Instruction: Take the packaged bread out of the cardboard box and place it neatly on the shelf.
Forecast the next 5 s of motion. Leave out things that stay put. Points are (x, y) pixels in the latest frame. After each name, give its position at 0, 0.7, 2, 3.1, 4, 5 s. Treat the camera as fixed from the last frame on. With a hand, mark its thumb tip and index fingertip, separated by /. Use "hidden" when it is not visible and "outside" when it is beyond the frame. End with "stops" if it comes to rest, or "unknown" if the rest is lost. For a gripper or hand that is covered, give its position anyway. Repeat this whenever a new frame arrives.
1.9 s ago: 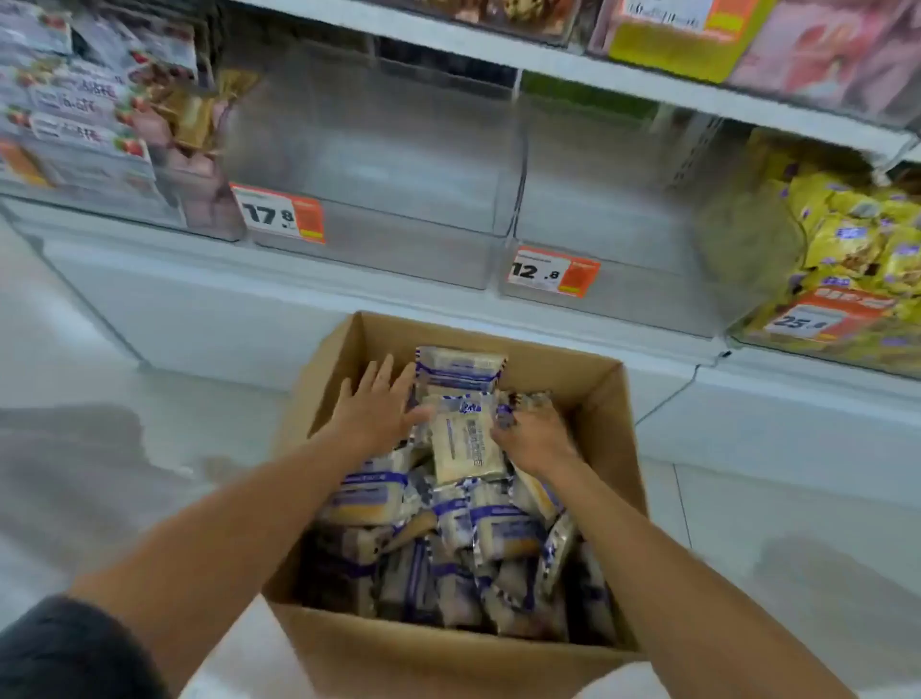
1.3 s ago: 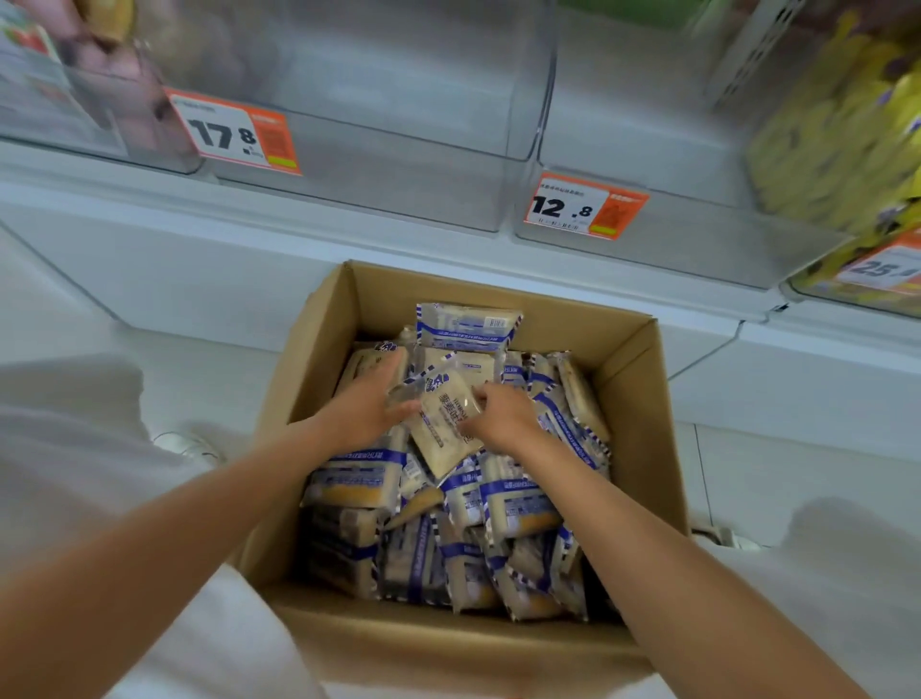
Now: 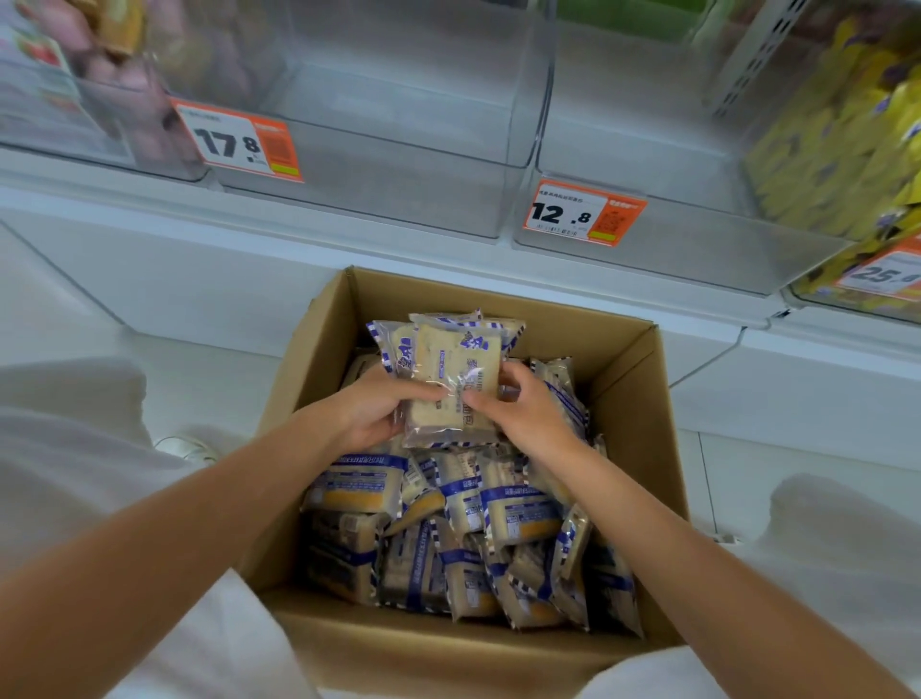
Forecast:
blue-trimmed bread packet: (450, 382) (384, 239) (329, 40) (333, 32) stops
blue-trimmed bread packet: hidden (458, 385) (458, 385) (458, 385) (443, 376) (450, 368)
left hand: (447, 394)/(456, 374) (356, 194)/(334, 201) outside (304, 89)/(290, 77) (440, 378)/(433, 331) (437, 399)/(436, 373)
right hand: (461, 390)/(480, 362) (383, 215)/(412, 219) (354, 62)/outside (386, 112)/(387, 102) (464, 373)/(478, 323) (523, 449)/(545, 411)

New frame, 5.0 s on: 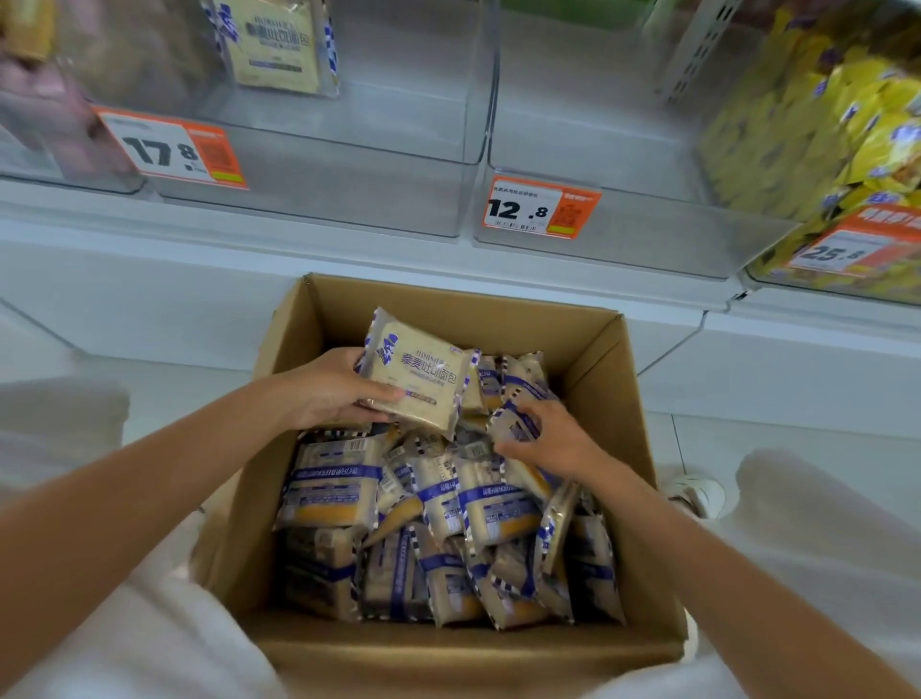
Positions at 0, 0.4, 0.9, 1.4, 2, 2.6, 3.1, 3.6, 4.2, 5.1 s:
blue-trimmed bread packet: (417, 372) (404, 339) (417, 364) (314, 221) (286, 62) (255, 52) (264, 53) stops
blue-trimmed bread packet: (518, 418) (476, 400) (427, 372) (324, 228) (293, 69) (261, 58) stops
blue-trimmed bread packet: hidden hidden hidden (449, 379) (449, 379) (449, 379) (449, 379) (436, 382) (427, 359) (438, 389)
left hand: (406, 405)/(404, 378) (407, 358)/(406, 345) (404, 357)/(412, 353) (296, 203)/(288, 195) (134, 19)/outside (126, 18)/outside (303, 201)/(287, 177) (370, 397)/(365, 387) (417, 357)/(418, 348) (434, 358)/(433, 366)
right hand: (497, 448)/(519, 407) (499, 371)/(480, 367) (435, 379)/(459, 302) (334, 245)/(370, 222) (290, 69)/(319, 52) (273, 84)/outside (381, 212)/(368, 194) (448, 374)/(479, 344) (506, 383)/(512, 363) (449, 351)/(440, 355)

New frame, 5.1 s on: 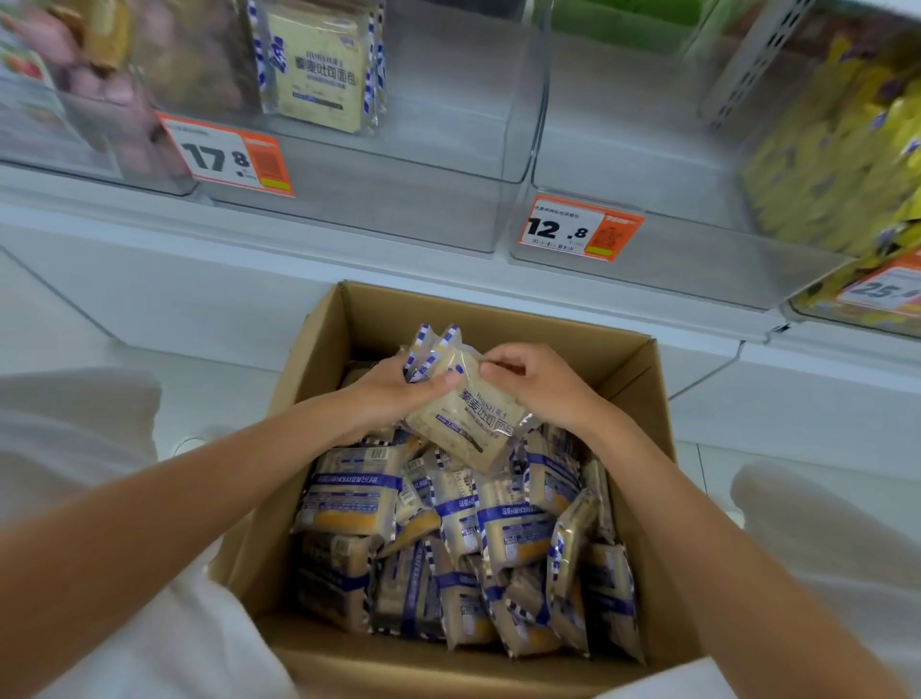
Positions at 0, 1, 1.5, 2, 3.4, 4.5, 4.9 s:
blue-trimmed bread packet: (463, 404) (288, 26) (316, 94) (307, 95) stops
blue-trimmed bread packet: hidden (490, 402) (490, 402) (490, 402) (462, 399) (420, 374) (420, 379)
blue-trimmed bread packet: hidden hidden hidden hidden hidden (516, 455) (488, 443)
left hand: (463, 373)/(461, 380) outside (186, 19)/(169, 7) (191, 23)/outside (409, 405)/(401, 390) (418, 374)/(416, 365) (416, 378)/(411, 369)
right hand: (478, 367)/(469, 370) (276, 30)/(331, 18) (307, 105)/(328, 40) (312, 117)/(321, 17) (490, 411)/(482, 389) (509, 452)/(501, 416) (482, 479)/(484, 432)

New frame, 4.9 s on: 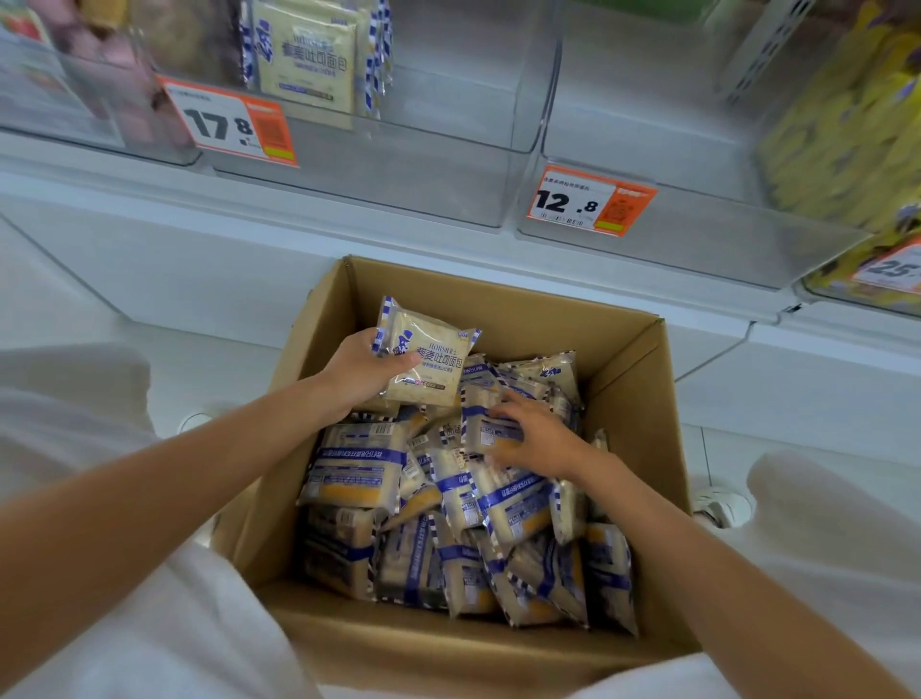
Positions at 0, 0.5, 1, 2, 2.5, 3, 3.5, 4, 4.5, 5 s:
blue-trimmed bread packet: (424, 356) (420, 323) (400, 262) (295, 73) stops
blue-trimmed bread packet: (492, 421) (463, 384) (406, 295) (288, 75) (286, 71) (290, 79) stops
blue-trimmed bread packet: (376, 374) (376, 374) (376, 374) (376, 374) (376, 374) (376, 374) (370, 377) (421, 360) (414, 353) (398, 340)
blue-trimmed bread packet: hidden hidden hidden hidden hidden hidden hidden (498, 416) (471, 440) (459, 400)
left hand: (421, 354)/(416, 345) (420, 333)/(420, 330) (378, 237)/(374, 246) (213, 28)/outside (210, 27)/(197, 18) (368, 335)/(364, 332) (356, 319)/(356, 314) (411, 356)/(403, 345) (406, 345)/(397, 332) (388, 335)/(380, 319)
right hand: (485, 456)/(488, 410) (461, 344)/(468, 370) (375, 276)/(404, 223) (288, 103)/(284, 0) (295, 68)/(308, 9) (466, 362)/(459, 352) (380, 372)/(391, 360) (497, 378)/(496, 344) (482, 418)/(490, 383) (433, 446)/(471, 404)

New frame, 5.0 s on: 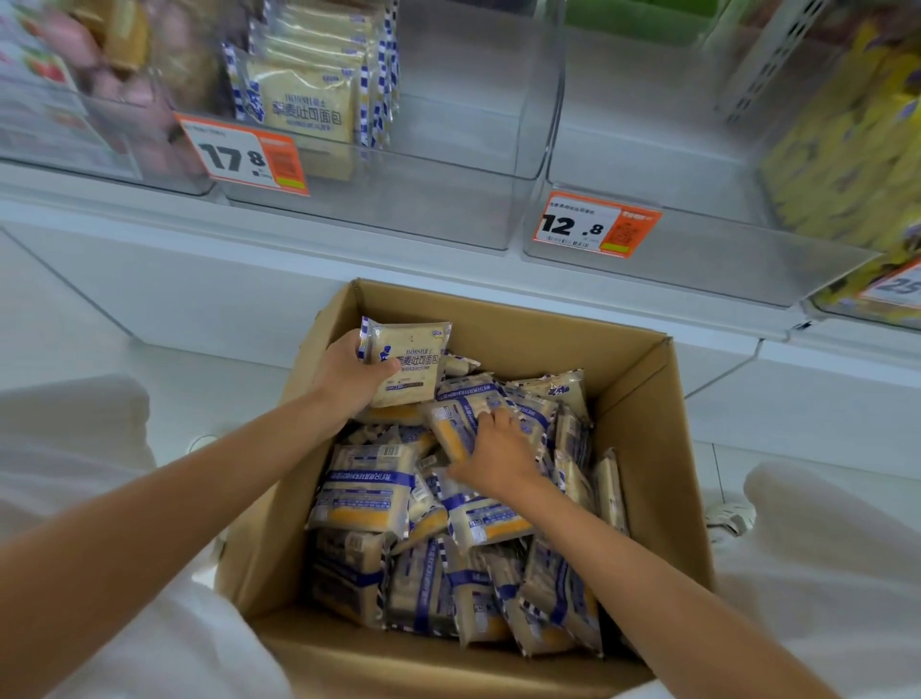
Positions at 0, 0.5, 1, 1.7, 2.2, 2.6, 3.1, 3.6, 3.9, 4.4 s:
blue-trimmed bread packet: (406, 362) (439, 340) (287, 21) (287, 96) (277, 121) stops
blue-trimmed bread packet: (468, 421) (455, 346) (283, 33) (288, 105) (277, 130) stops
blue-trimmed bread packet: (486, 512) (486, 512) (486, 512) (486, 512) (486, 512) (480, 501) (506, 428) (465, 402) (440, 385) (440, 346)
blue-trimmed bread packet: hidden hidden hidden hidden hidden hidden (578, 504) (568, 497) (515, 415) (461, 383)
left hand: (396, 357)/(388, 341) (408, 269)/(427, 317) outside (245, 96)/(245, 55) (394, 347)/(387, 336) (434, 416)/(430, 405) (495, 416)/(489, 405) (453, 399)/(453, 383) (435, 376)/(433, 367) (447, 377)/(448, 354)
right hand: (442, 468)/(479, 424) (484, 312)/(477, 303) (293, 42)/outside (311, 127)/(325, 79) (467, 367)/(455, 362) (506, 545)/(485, 460) (533, 390)/(525, 401) (544, 514)/(548, 466) (512, 390)/(529, 391) (489, 366)/(507, 355)

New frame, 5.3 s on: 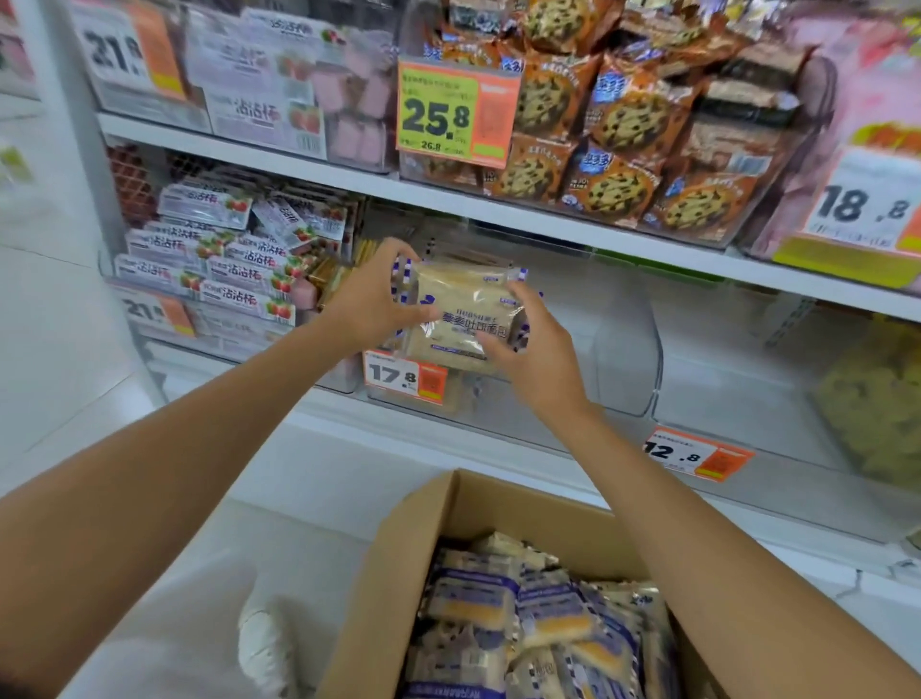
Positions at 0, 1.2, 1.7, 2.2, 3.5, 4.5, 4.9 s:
blue-trimmed bread packet: (460, 306) (436, 367) stops
blue-trimmed bread packet: (463, 320) (529, 311) (568, 322) (560, 307) (535, 302) (567, 316) (567, 316)
left hand: (446, 312)/(418, 264) (394, 339)/(433, 271) (483, 382)/(478, 333) (492, 302)/(480, 276) (489, 306)/(479, 276) (522, 622)/(518, 611) (544, 631)/(546, 609)
right hand: (479, 334)/(508, 279) (567, 293)/(573, 291) (602, 309)/(605, 305) (592, 295)/(595, 288) (541, 314)/(547, 288) (597, 677)/(598, 614) (637, 636)/(630, 612)

